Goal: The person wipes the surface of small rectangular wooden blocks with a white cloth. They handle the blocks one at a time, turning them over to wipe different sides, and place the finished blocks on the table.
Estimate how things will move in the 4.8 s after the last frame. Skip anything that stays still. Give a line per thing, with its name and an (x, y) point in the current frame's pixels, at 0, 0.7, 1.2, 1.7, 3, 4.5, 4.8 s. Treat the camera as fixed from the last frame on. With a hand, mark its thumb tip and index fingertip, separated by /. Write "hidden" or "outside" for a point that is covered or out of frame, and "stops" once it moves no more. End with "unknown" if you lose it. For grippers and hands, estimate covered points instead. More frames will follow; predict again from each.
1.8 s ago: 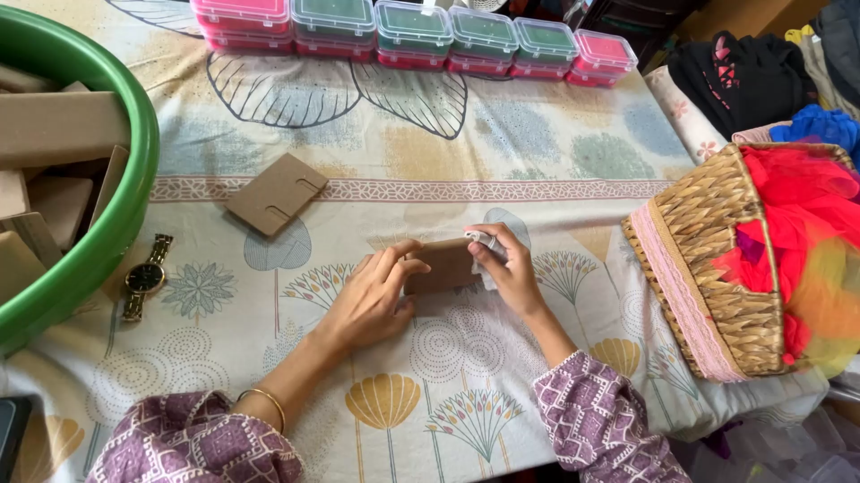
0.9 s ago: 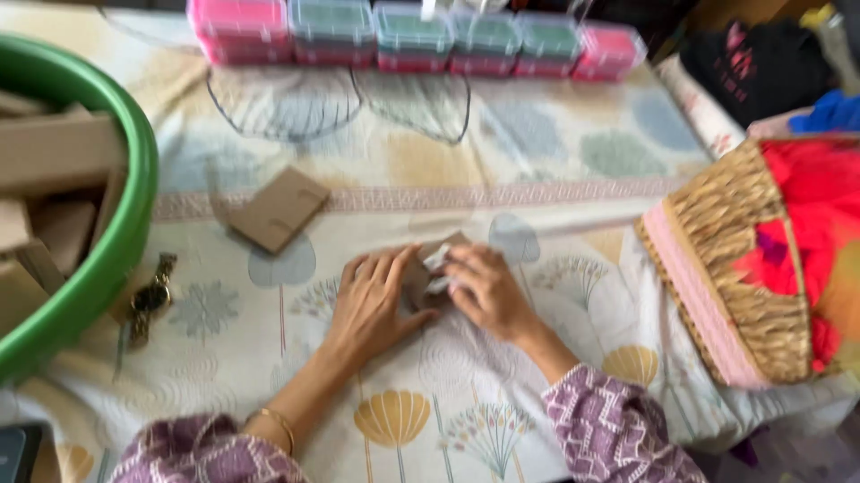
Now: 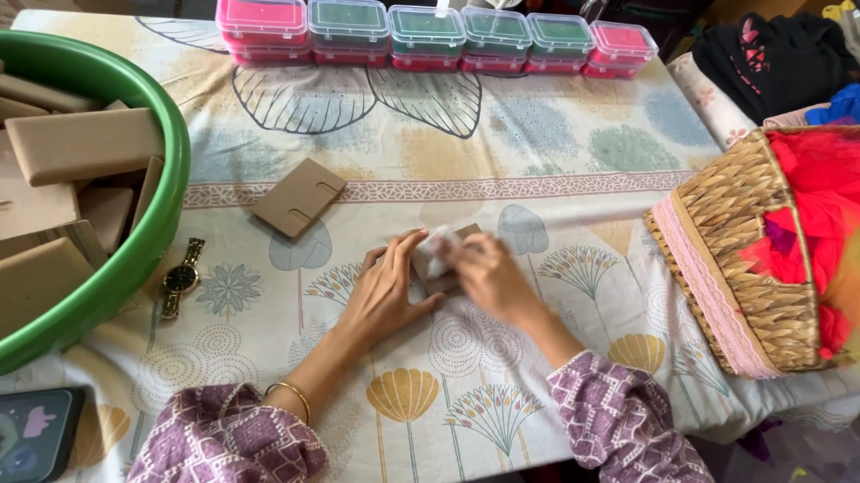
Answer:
small white cloth: (437, 250) (452, 247) (446, 260) (443, 262) (447, 251) (457, 258) (450, 229)
left hand: (445, 300)/(420, 227) (443, 298)/(424, 236) (470, 411)/(466, 374) (456, 312)/(443, 248) unknown
right hand: (459, 268)/(430, 243) (467, 264)/(445, 248) (465, 277)/(444, 260) (459, 281)/(441, 263) (462, 267)/(451, 249) (472, 275)/(459, 264) (454, 273)/(443, 228)

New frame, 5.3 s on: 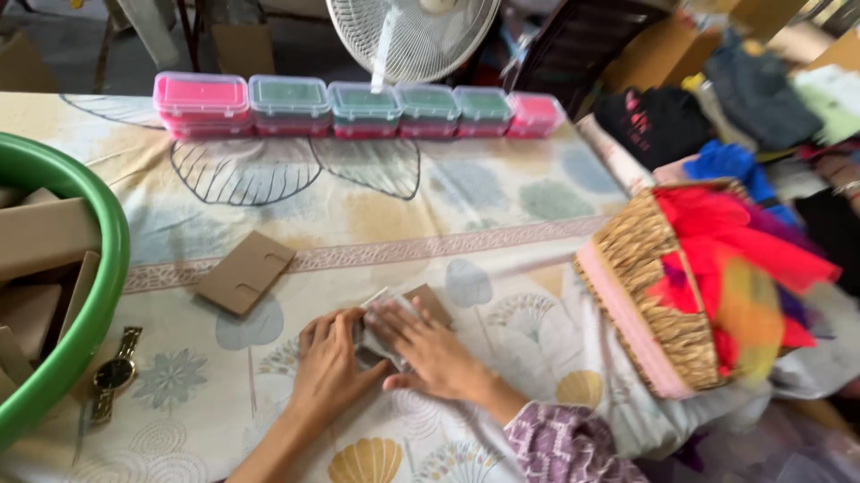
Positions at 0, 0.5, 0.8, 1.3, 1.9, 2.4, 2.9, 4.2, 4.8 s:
plain rectangular wooden block: (403, 323) (397, 327) (413, 343) (400, 346) stops
small white cloth: (383, 314) (429, 325) (443, 309) (412, 322) (417, 313) (409, 312) (412, 309) (416, 318) (394, 330)
left hand: (394, 366)/(362, 307) (370, 328)/(363, 321) (377, 339)/(368, 338) (406, 381)/(376, 322) (405, 376)/(377, 321) (404, 381)/(376, 320) (404, 380)/(379, 315) stops
right hand: (390, 381)/(375, 314) (421, 338)/(425, 317) (426, 331)/(440, 310) (412, 342)/(399, 328) (419, 326)/(416, 317) (414, 334)/(409, 324) (418, 330)/(408, 319) (419, 343)/(408, 333) (412, 356)/(397, 346)

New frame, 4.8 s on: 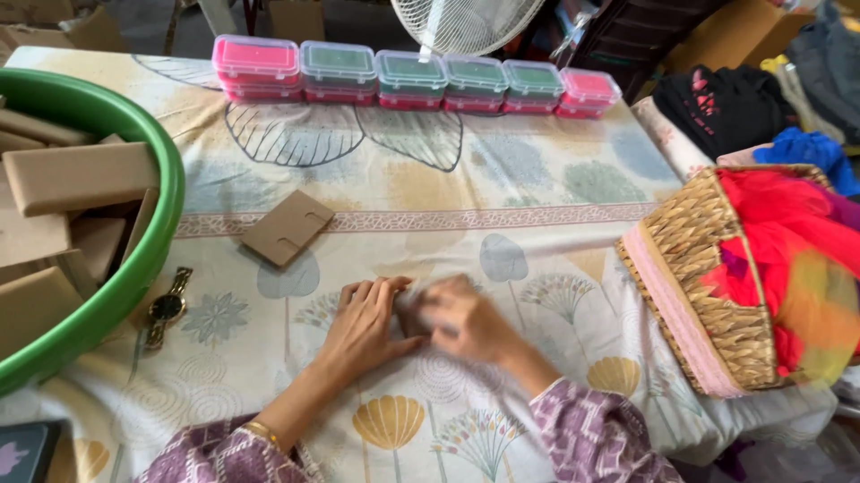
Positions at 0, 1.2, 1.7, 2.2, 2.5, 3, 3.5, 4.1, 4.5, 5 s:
small white cloth: (418, 298) (438, 290) (471, 263) (437, 270) (428, 277) (435, 267) (435, 272) (450, 297) (476, 285) (434, 286)
left hand: (425, 343)/(404, 279) (417, 312)/(398, 287) (410, 309)/(392, 284) (425, 344)/(398, 269) (425, 344)/(397, 271) (425, 342)/(395, 272) (425, 341)/(396, 272) (416, 307)/(397, 284) (413, 310)/(409, 287) (425, 337)/(405, 275)
right hand: (434, 325)/(420, 314) (446, 313)/(425, 290) (447, 283)/(460, 251) (441, 297)/(429, 267) (435, 300)/(416, 279) (433, 337)/(424, 266) (438, 343)/(427, 269) (448, 318)/(441, 289) (456, 301)/(468, 286) (442, 301)/(431, 283)

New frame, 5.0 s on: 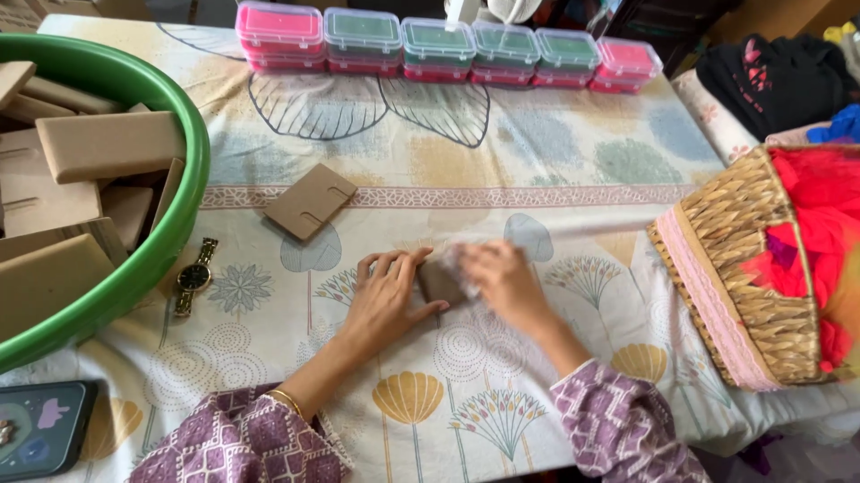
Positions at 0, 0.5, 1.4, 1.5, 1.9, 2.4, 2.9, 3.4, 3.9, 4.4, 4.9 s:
plain rectangular wooden block: (446, 279) (447, 275) (461, 270) (451, 277) (453, 278) (464, 274) (444, 278) (438, 282) (479, 286) (458, 292) (440, 272)
small white cloth: (456, 262) (466, 244) (436, 268) (451, 257) (483, 284) (516, 249) (464, 246) (451, 248) (529, 252) (457, 269) (455, 251)
left hand: (446, 312)/(427, 249) (447, 318)/(422, 239) (446, 320)/(422, 245) (447, 320)/(422, 249) (433, 281)/(422, 264) (439, 288)/(430, 256) (445, 314)/(424, 249) (439, 304)/(422, 258) (435, 284)/(430, 277) (476, 342)/(442, 257) (441, 311)/(415, 246)
right hand: (464, 276)/(453, 258) (455, 276)/(440, 240) (434, 323)/(419, 283) (447, 309)/(428, 264) (472, 292)/(466, 269) (492, 262)/(506, 237) (450, 292)/(444, 250) (446, 320)/(441, 253) (499, 272)/(508, 264) (463, 285)/(456, 271) (455, 284)/(433, 260)

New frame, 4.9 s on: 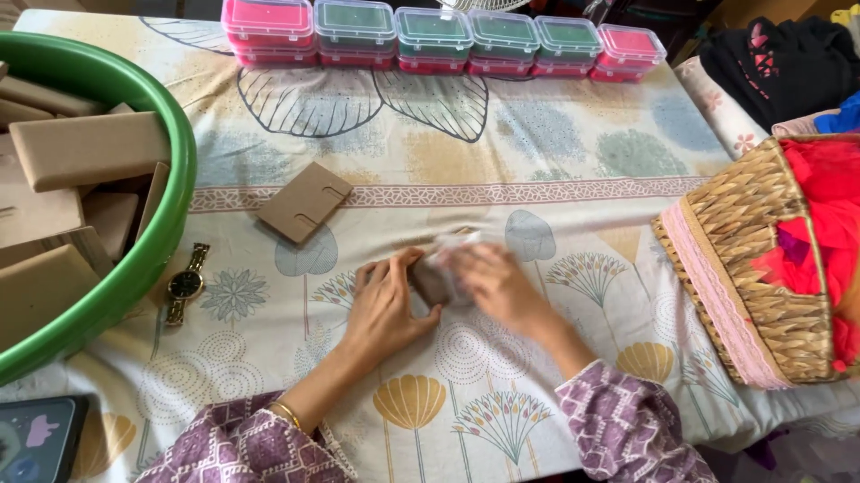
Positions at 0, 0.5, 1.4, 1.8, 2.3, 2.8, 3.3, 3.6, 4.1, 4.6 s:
plain rectangular wooden block: (438, 275) (437, 269) (448, 289) (465, 279) (453, 274) (451, 277) (450, 271) (455, 275) (460, 272) (459, 257)
small white cloth: (453, 254) (463, 244) (465, 253) (489, 240) (479, 255) (464, 249) (448, 260) (474, 241) (488, 239) (516, 245)
left hand: (439, 315)/(412, 249) (442, 315)/(416, 248) (418, 287)/(404, 261) (458, 328)/(430, 266) (454, 312)/(411, 256) (451, 310)/(412, 256) (453, 310)/(413, 256) (451, 310)/(414, 257) (450, 309)/(420, 261) (438, 291)/(435, 265)
right hand: (453, 287)/(431, 263) (451, 287)/(440, 239) (448, 302)/(441, 239) (473, 252)/(464, 233) (476, 272)/(460, 257) (472, 266)/(450, 252) (458, 275)/(434, 263) (479, 259)/(462, 244) (490, 251)/(481, 232) (498, 244)/(518, 221)

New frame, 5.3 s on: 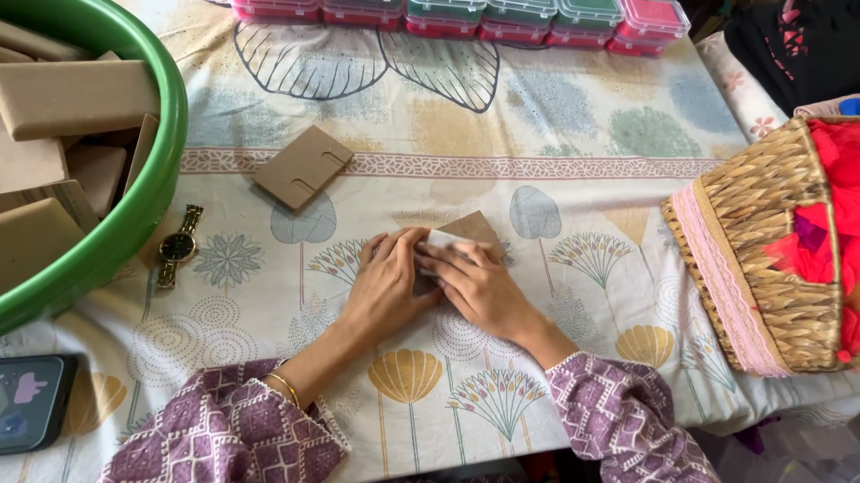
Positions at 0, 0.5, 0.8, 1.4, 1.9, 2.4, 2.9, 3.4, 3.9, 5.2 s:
plain rectangular wooden block: (460, 244) (451, 250) (448, 258) (449, 256) (464, 268) (448, 253) (453, 253) (451, 254) (451, 259) (460, 256)
small white cloth: (442, 246) (449, 236) (471, 228) (462, 245) (508, 260) (450, 248) (467, 216) (464, 219) (466, 229) (481, 246)
left hand: (448, 295)/(419, 228) (448, 296)/(418, 223) (450, 297)/(419, 223) (449, 292)/(414, 222) (440, 274)/(434, 256) (451, 296)/(424, 221) (451, 296)/(422, 219) (451, 295)/(421, 221) (449, 295)/(423, 228) (423, 253)/(414, 234)
right hand: (445, 276)/(423, 254) (452, 274)/(427, 247) (469, 261)/(448, 235) (464, 283)/(446, 253) (474, 271)/(488, 250) (460, 264)/(451, 246) (477, 245)/(455, 227) (478, 245)/(458, 223) (476, 249)/(457, 238) (477, 266)/(473, 251)

